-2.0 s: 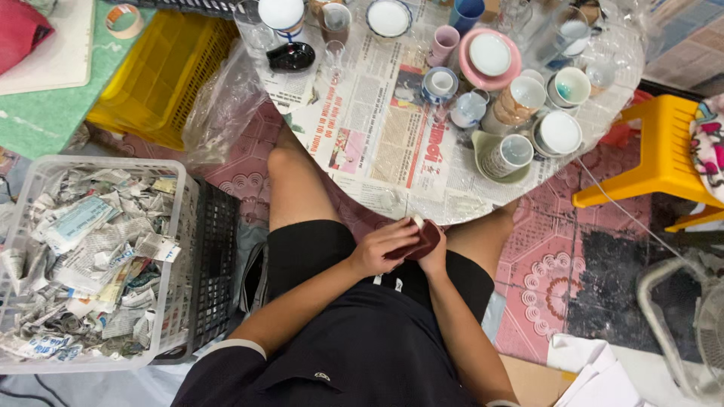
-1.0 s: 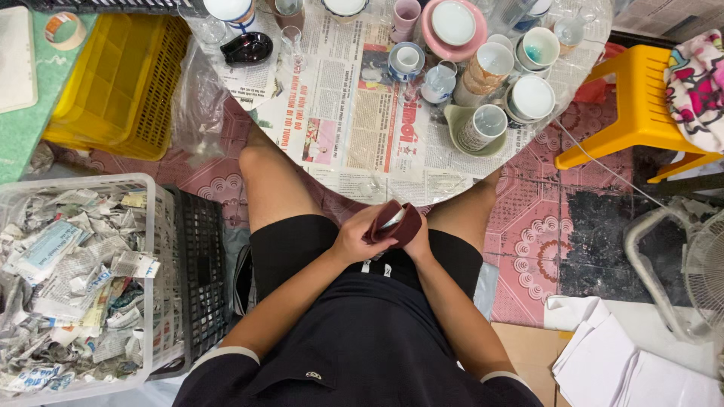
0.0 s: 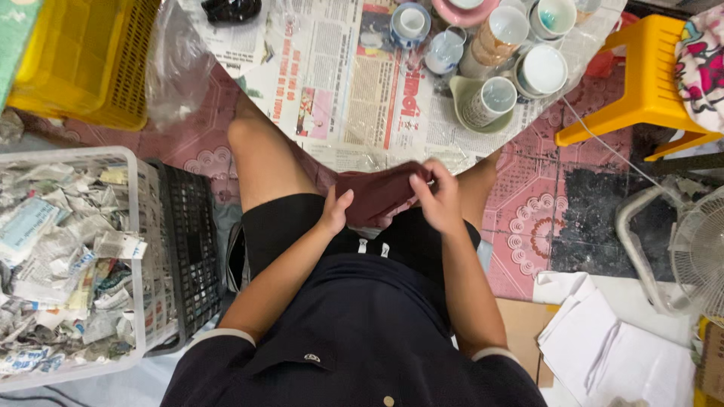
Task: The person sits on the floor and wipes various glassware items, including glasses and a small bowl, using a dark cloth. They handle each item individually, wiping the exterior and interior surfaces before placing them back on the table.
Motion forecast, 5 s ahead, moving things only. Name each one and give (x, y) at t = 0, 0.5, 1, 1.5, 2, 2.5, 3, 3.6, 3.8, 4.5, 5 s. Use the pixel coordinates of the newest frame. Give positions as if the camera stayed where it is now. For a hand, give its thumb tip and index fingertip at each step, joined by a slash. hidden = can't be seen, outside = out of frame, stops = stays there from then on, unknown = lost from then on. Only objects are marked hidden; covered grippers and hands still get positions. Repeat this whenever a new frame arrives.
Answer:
dark maroon cloth: (377, 192) (374, 196) (393, 204) (443, 231) (452, 233) (403, 225) (448, 218) (438, 217) (434, 213) (394, 186) (396, 182)
small cream ceramic cup: hidden hidden hidden (429, 216) (442, 218) (412, 197) (382, 176) (433, 115) (433, 108) (446, 98) (446, 98)
small clear stemmed glass: (283, 11) (283, 11) (283, 11) (283, 11) hidden hidden hidden hidden hidden outside (321, 45)
left hand: (351, 191)/(360, 179) (354, 209)/(366, 171) (387, 207)/(375, 185) (425, 269)/(430, 251) (386, 262)/(389, 250) (392, 246)/(394, 206) (361, 179)/(367, 171) (434, 136)/(429, 97) (433, 140)/(421, 94) (336, 46)/(308, 23) (342, 97)/(334, 83)
right hand: (413, 178)/(417, 179) (390, 228)/(398, 170) (403, 220)/(417, 182) (421, 206)/(426, 190) (417, 213)/(417, 198) (403, 232)/(410, 203) (425, 205)/(438, 190) (428, 200)/(427, 195) (424, 200)/(417, 199) (417, 181)/(397, 175) (419, 176)/(400, 171)

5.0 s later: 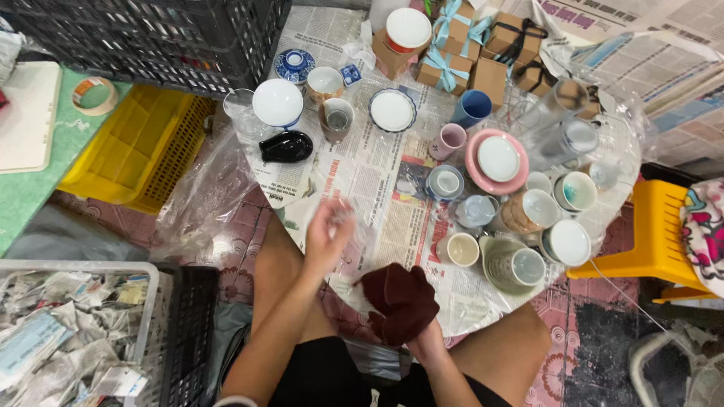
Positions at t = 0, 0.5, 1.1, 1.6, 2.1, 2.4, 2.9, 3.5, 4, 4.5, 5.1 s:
dark maroon cloth: (398, 302) (411, 325) (440, 292) (428, 303) (422, 288) (399, 313) (374, 303) (339, 309) (449, 332) (404, 348) (422, 320)
small clear stemmed glass: (343, 226) outside outside outside outside outside outside outside outside outside outside
left hand: (352, 222)/(345, 207) (390, 361)/(385, 322) (412, 343)/(407, 309) (383, 281)/(377, 291) (371, 302)/(395, 287) (359, 268)/(379, 290) (284, 250)/(318, 275) (239, 249)/(289, 263) (370, 285)/(361, 285) (388, 319)/(383, 305) (400, 319)/(402, 297)
right hand: (424, 300)/(404, 288) (435, 305)/(408, 299) (445, 291)/(435, 288) (418, 313)/(422, 290) (433, 293)/(423, 270) (404, 325)/(404, 293) (419, 319)/(429, 308) (393, 345)/(399, 330) (507, 333)/(491, 319) (404, 349)/(412, 317) (447, 298)/(443, 299)

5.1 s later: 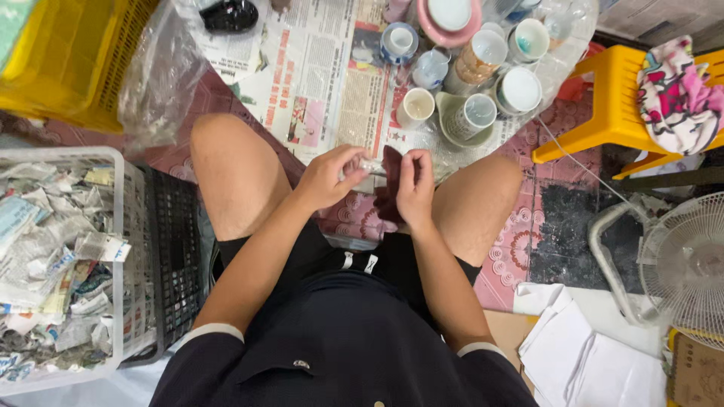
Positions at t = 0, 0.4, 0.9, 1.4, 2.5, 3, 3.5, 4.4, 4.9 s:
dark maroon cloth: (389, 183) (381, 179) (387, 199) (349, 208) (368, 189) (391, 181) (385, 177) (387, 179) (385, 170)
small clear stemmed glass: (369, 167) (359, 170) (365, 173) (353, 164) (337, 152) (365, 164) (362, 169) stops
left hand: (366, 173)/(366, 156) (354, 155)/(353, 172) (370, 182)/(375, 153) (370, 178)/(369, 159) (352, 154)/(350, 137) (370, 177)/(368, 140) (358, 159)/(355, 163) (359, 173)/(358, 151) (350, 152)/(356, 174)
right hand: (408, 159)/(405, 162) (391, 165)/(395, 164) (401, 158)/(394, 165) (366, 184)/(361, 176) (386, 174)/(380, 161) (410, 154)/(399, 153) (398, 159)/(398, 159) (397, 151)/(397, 152) (396, 156)/(400, 153)

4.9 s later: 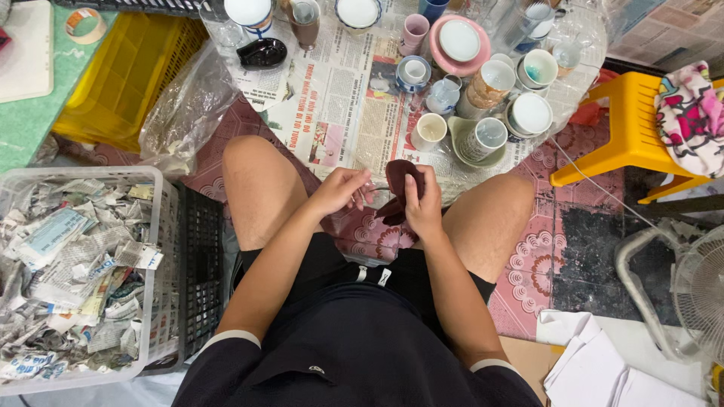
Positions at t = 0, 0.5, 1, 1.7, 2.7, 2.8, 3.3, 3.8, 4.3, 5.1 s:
dark maroon cloth: (398, 189) (402, 192) (399, 192) (394, 196) (376, 195) (376, 196) (379, 203) (370, 217) (410, 200) (375, 189)
small clear stemmed glass: (376, 187) (377, 186) (378, 188) (365, 177) (357, 201) (354, 196) (362, 181) (363, 191) (374, 195) (376, 191)
left hand: (366, 172)/(371, 193) (375, 199)/(382, 175) (368, 176)/(373, 195) (369, 189)/(374, 163) (364, 175)/(356, 185) (357, 168)/(353, 183) (358, 172)/(358, 181) (365, 181)/(359, 186) (361, 165)/(360, 180) (363, 163)/(367, 176)
right hand: (409, 176)/(413, 173) (414, 174)/(414, 175) (411, 175)/(411, 174) (399, 180)/(398, 175) (362, 205)/(378, 181) (361, 208)/(378, 183) (374, 200)/(394, 195) (375, 206)/(386, 190) (439, 183)/(430, 158) (372, 211)/(383, 173)

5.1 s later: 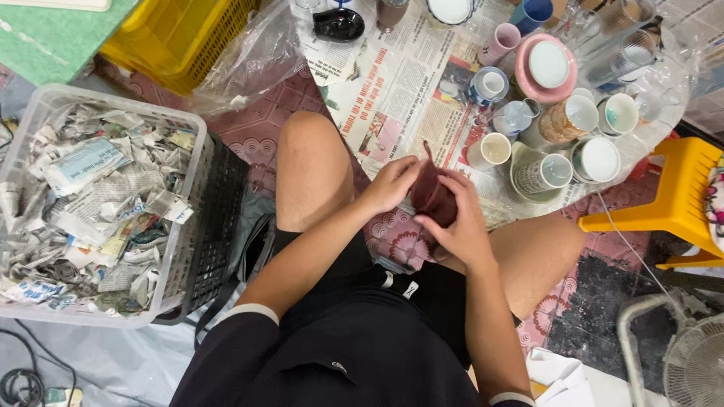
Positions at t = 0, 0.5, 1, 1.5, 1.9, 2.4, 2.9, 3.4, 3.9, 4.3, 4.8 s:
dark maroon cloth: (432, 196) (436, 215) (447, 212) (450, 219) (453, 220) (456, 213) (450, 212) (451, 210) (451, 205) (457, 204) (455, 201)
left hand: (421, 163)/(419, 177) (427, 183)/(424, 185) (416, 169)/(415, 198) (430, 185)/(414, 204) (433, 215)/(428, 199) (429, 206)/(424, 199) (425, 186)/(413, 204) (431, 204)/(429, 196) (421, 180)/(412, 203) (429, 205)/(433, 186) (426, 192)/(420, 204)
right hand: (423, 216)/(446, 181) (447, 200)/(455, 194) (455, 206)/(470, 200) (454, 210)/(468, 205) (470, 206)/(475, 205) (463, 206)/(472, 199) (456, 207)/(466, 197) (465, 200)/(470, 194) (458, 201)/(468, 192) (467, 200)/(475, 192) (459, 202)/(472, 193)

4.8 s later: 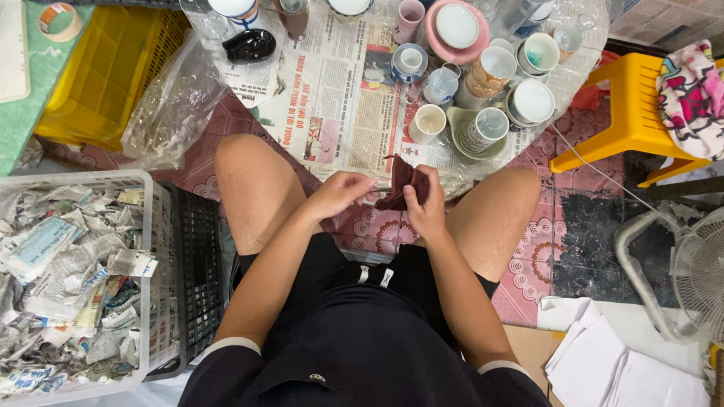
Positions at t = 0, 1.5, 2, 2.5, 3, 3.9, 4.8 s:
dark maroon cloth: (403, 184) (389, 220) (417, 173) (401, 186) (404, 191) (410, 181) (387, 208)
small clear stemmed glass: (379, 190) hidden (364, 183) (383, 181) (384, 184) (357, 177) (372, 197)
left hand: (373, 182)/(373, 195) (383, 195)/(370, 194) (349, 171)/(351, 173) (374, 183)/(368, 183) (381, 197)/(377, 174) (368, 179)/(369, 161) (357, 197)/(372, 183)
right hand: (406, 184)/(416, 172) (382, 210)/(381, 194) (461, 165)/(429, 155) (421, 175)/(418, 162) (415, 171)/(406, 169) (440, 173)/(431, 162) (376, 215)/(376, 205)

